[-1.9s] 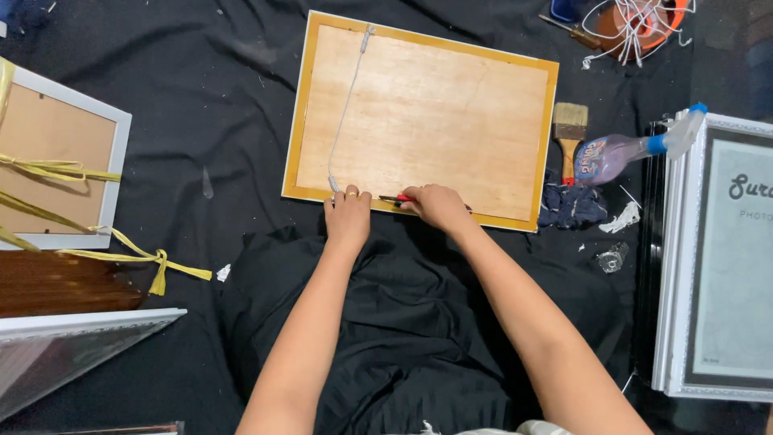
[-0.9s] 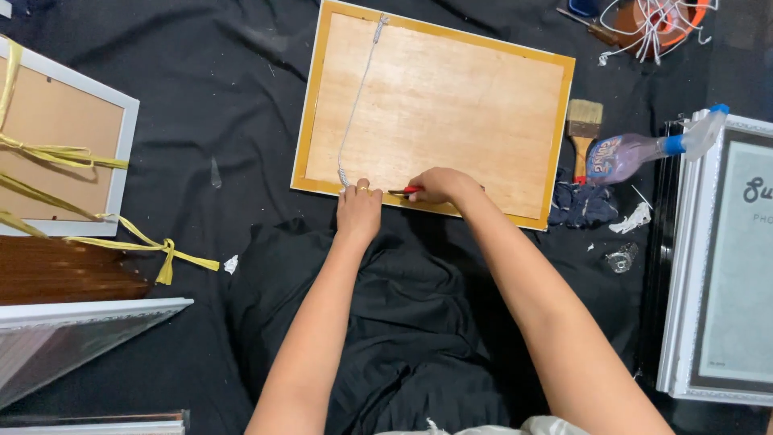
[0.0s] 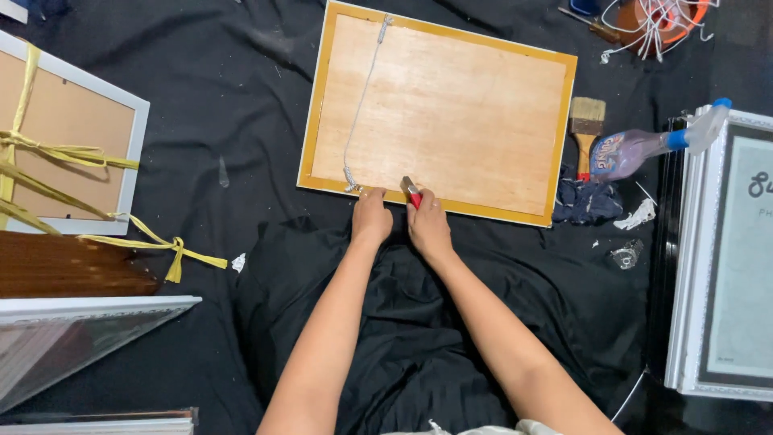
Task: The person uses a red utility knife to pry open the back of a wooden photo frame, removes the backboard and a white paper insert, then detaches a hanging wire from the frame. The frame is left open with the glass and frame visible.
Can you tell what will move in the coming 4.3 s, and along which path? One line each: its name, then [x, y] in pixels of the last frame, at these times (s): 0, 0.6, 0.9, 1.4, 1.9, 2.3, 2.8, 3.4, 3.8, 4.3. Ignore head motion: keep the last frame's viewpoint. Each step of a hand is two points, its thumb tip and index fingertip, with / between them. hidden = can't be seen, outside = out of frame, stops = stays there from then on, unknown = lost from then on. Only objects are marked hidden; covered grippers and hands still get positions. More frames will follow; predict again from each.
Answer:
red utility knife: [415, 198] [419, 195] [419, 195] [423, 203] [410, 215] [420, 208] [422, 203] [417, 215] stops
right hand: [410, 204]/[422, 193] [418, 197]/[417, 190] [416, 196]/[416, 190] [411, 204]/[417, 195] [401, 223]/[414, 209] [415, 214]/[421, 205] [418, 209]/[424, 198] [408, 220]/[421, 208] stops

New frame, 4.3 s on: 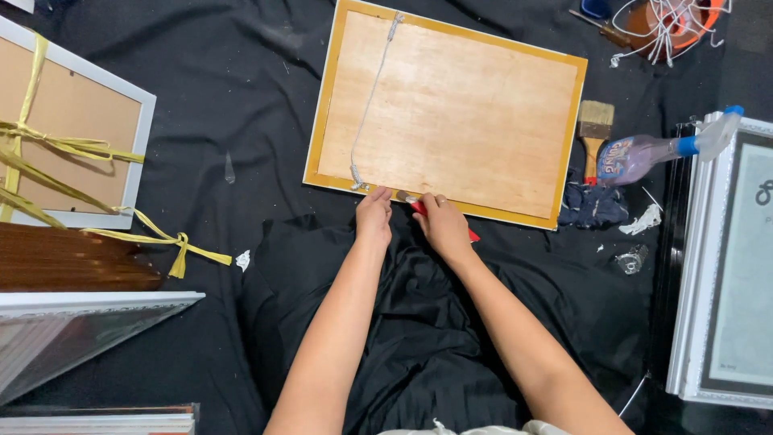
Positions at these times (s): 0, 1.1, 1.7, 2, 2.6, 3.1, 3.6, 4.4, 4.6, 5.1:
red utility knife: [422, 209] [431, 212] [444, 192] [411, 174] [322, 116] [426, 140] [574, 187] [592, 180] [588, 181] [678, 173]
plywood backboard: [447, 116] [447, 116] [447, 116] [447, 116] [447, 116] [451, 111] [448, 115] [464, 117] [462, 124] [529, 115]
left hand: [391, 207]/[381, 187] [393, 189]/[383, 183] [322, 159]/[313, 142] [335, 157]/[319, 138] [319, 139]/[322, 140] [332, 138]/[327, 141] [329, 144]/[323, 140] [337, 152]/[332, 144] [345, 154]/[338, 142] [368, 155]/[357, 145]
right hand: [416, 215]/[422, 203] [422, 220]/[431, 205] [432, 190]/[441, 189] [405, 164]/[407, 151] [316, 102]/[330, 100] [404, 134]/[414, 132] [559, 188]/[562, 185] [580, 178]/[581, 181] [578, 182]/[580, 185] [666, 177]/[669, 180]

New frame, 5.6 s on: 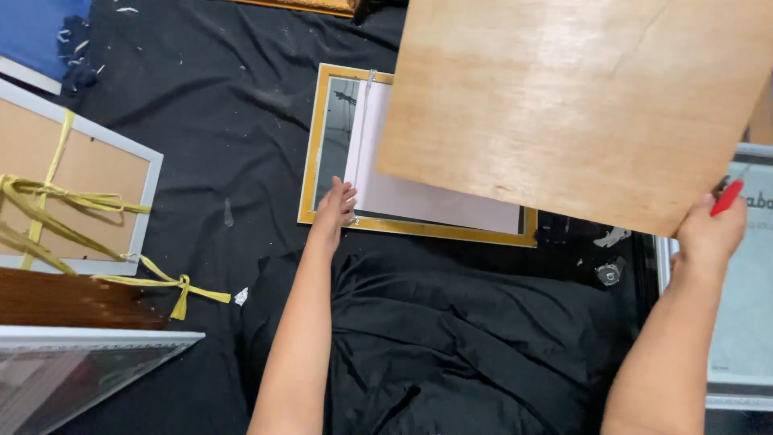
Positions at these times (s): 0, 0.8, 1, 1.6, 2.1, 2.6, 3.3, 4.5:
red utility knife: [727, 197] [438, 148] [438, 191] [490, 223] [525, 222] [511, 229] [517, 247] [393, 153]
plywood backboard: [574, 97] [115, 109] [58, 124] [98, 155] [99, 162] stops
white paper sheet: [417, 187] [417, 187] [417, 187] [417, 187] [417, 187] [443, 158] [460, 164] [238, 132]
left hand: [335, 180]/[350, 185] [171, 221]/[138, 226] [153, 245]/[127, 259] [183, 257]/[156, 285] [313, 200]/[285, 197] [318, 206]/[293, 194] [368, 210]/[362, 218] [187, 208]/[176, 204]
right hand: [709, 194]/[714, 188] [430, 149]/[429, 138] [432, 193]/[428, 186] [477, 222]/[480, 222] [509, 222]/[518, 228] [491, 224]/[522, 226] [518, 224]/[527, 221] [384, 120]/[389, 109]

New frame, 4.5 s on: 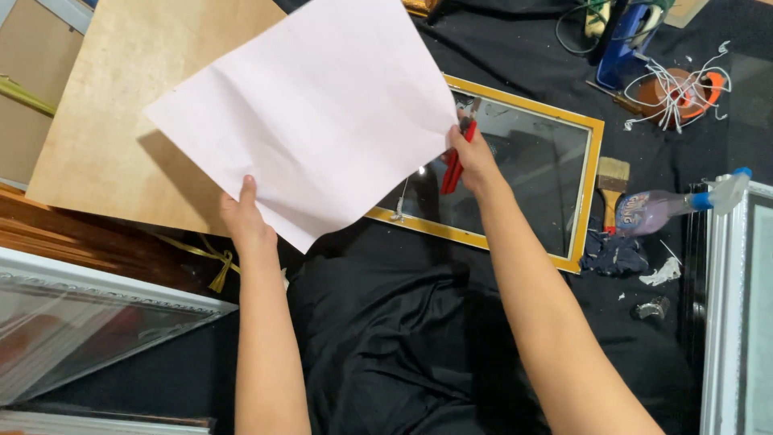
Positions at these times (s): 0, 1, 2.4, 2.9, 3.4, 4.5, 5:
red utility knife: [459, 157] [577, 251] [589, 284] [581, 275] stops
white paper sheet: [308, 115] [247, 126] [245, 137] stops
white hanging wire: [402, 197] [402, 197] [414, 158] [413, 154] stops
left hand: [250, 181]/[239, 176] [267, 201]/[229, 226] [380, 228]/[383, 224] [386, 220]/[390, 221] stops
right hand: [451, 123]/[455, 113] [561, 248]/[573, 237] [567, 248]/[594, 228] [389, 231]/[398, 225] stops

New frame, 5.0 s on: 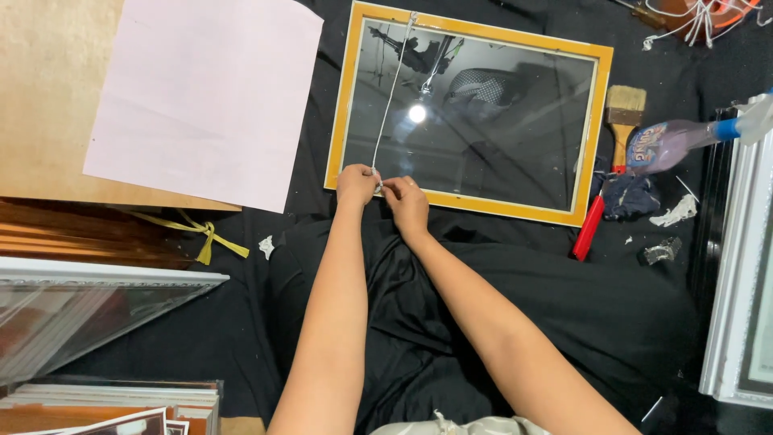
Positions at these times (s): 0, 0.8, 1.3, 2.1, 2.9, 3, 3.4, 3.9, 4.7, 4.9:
right hand: [383, 190]/[382, 184] [381, 189]/[382, 182] [388, 189]/[393, 186] [386, 186]/[388, 187] [389, 189]/[394, 188] [385, 191]/[393, 186] [393, 174]/[397, 179] [380, 184]/[381, 181] [387, 172]/[385, 177] [400, 164]/[395, 166]

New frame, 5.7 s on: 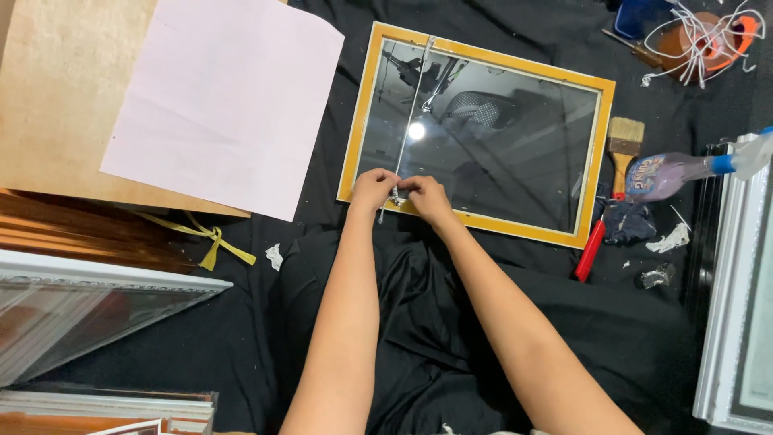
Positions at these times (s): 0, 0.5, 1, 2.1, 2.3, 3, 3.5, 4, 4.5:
right hand: [410, 191]/[400, 183] [399, 196]/[408, 201] [395, 202]/[395, 190] [392, 197]/[394, 192] [397, 197]/[403, 197] [405, 188]/[402, 191] [381, 227]/[381, 218] [390, 200]/[390, 191] [392, 200]/[397, 202]

